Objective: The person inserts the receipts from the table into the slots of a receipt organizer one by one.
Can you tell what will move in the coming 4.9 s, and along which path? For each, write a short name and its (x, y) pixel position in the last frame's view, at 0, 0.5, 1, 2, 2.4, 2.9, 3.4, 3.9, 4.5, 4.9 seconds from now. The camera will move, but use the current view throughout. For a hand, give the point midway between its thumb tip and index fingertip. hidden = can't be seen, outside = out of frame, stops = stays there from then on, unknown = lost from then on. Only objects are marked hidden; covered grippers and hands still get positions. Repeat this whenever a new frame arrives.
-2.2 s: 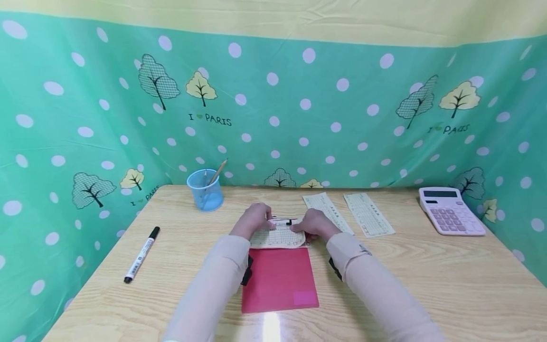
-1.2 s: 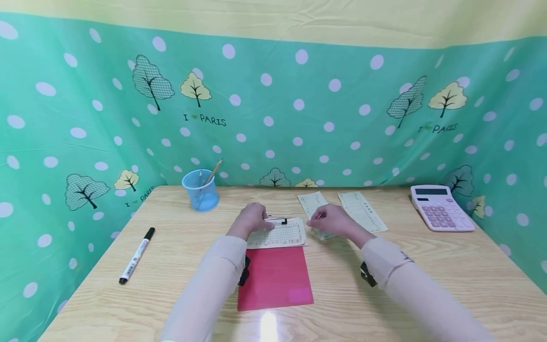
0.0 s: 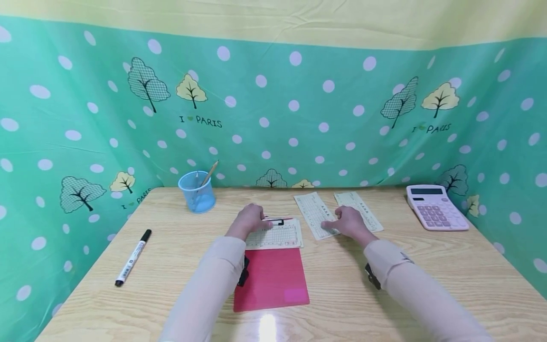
paper receipt: (317, 215) (318, 214) (318, 212) (325, 211) (329, 211) (326, 214) (297, 232) (274, 243) (270, 240) (267, 240)
right hand: (328, 220) (329, 224) (328, 226) (336, 216) (347, 213) (350, 215) (318, 231) (289, 238) (286, 235) (284, 238)

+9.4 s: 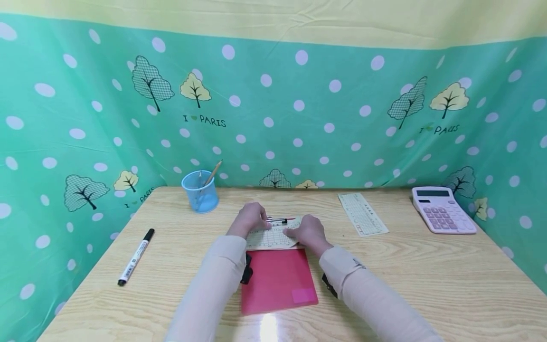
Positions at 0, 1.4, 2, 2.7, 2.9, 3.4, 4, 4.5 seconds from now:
right hand: (289, 235) (321, 232) (364, 219) (376, 223) (376, 225) (376, 227) (381, 228) (384, 225)

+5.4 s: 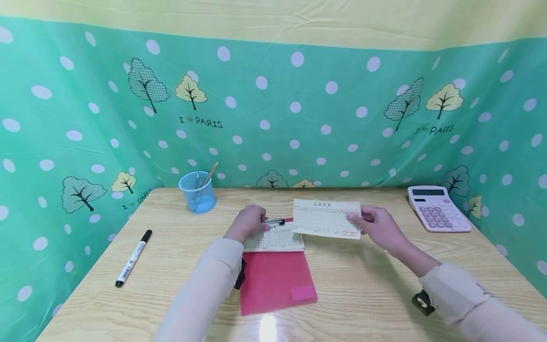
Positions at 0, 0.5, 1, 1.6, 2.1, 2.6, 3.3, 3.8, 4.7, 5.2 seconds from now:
paper receipt: (327, 219) (297, 238) (273, 245) (272, 244) (271, 243) (269, 243) (269, 240) stops
right hand: (347, 218) (313, 231) (288, 241) (288, 242) (288, 239) (283, 244) (284, 243) stops

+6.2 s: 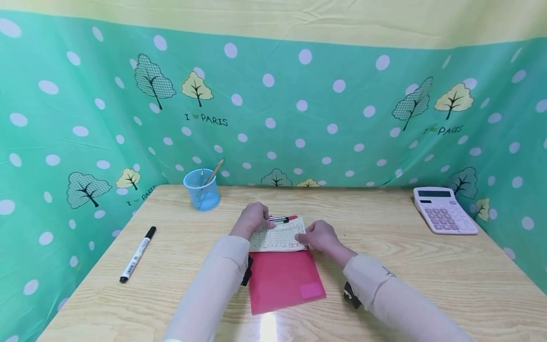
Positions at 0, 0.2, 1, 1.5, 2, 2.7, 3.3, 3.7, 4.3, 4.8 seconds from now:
left hand: (267, 227) (267, 227) (267, 226) (267, 226) (267, 225) (267, 227) (267, 228) (268, 231) (264, 236) (271, 238)
right hand: (300, 240) (298, 237) (297, 232) (299, 231) (299, 232) (300, 231) (298, 231) (297, 232) (290, 241) (301, 253)

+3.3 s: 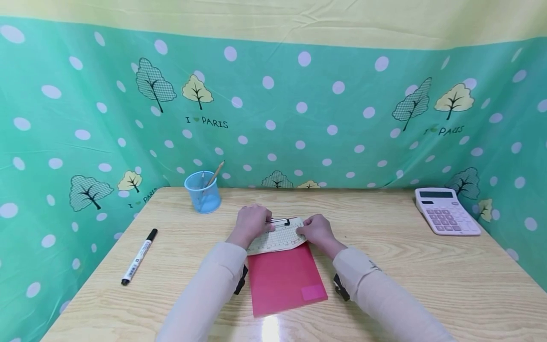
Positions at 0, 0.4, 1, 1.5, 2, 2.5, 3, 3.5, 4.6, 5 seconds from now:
red clipboard: (285, 270) (285, 270) (285, 271) (292, 273) (314, 272) (318, 271) stops
paper receipt: (278, 237) (279, 239) (278, 237) (287, 240) (309, 240) stops
left hand: (268, 229) (269, 232) (265, 237) (271, 239) (290, 241) stops
right hand: (299, 233) (298, 233) (290, 242) (302, 254) (323, 255) (316, 236) (306, 229) stops

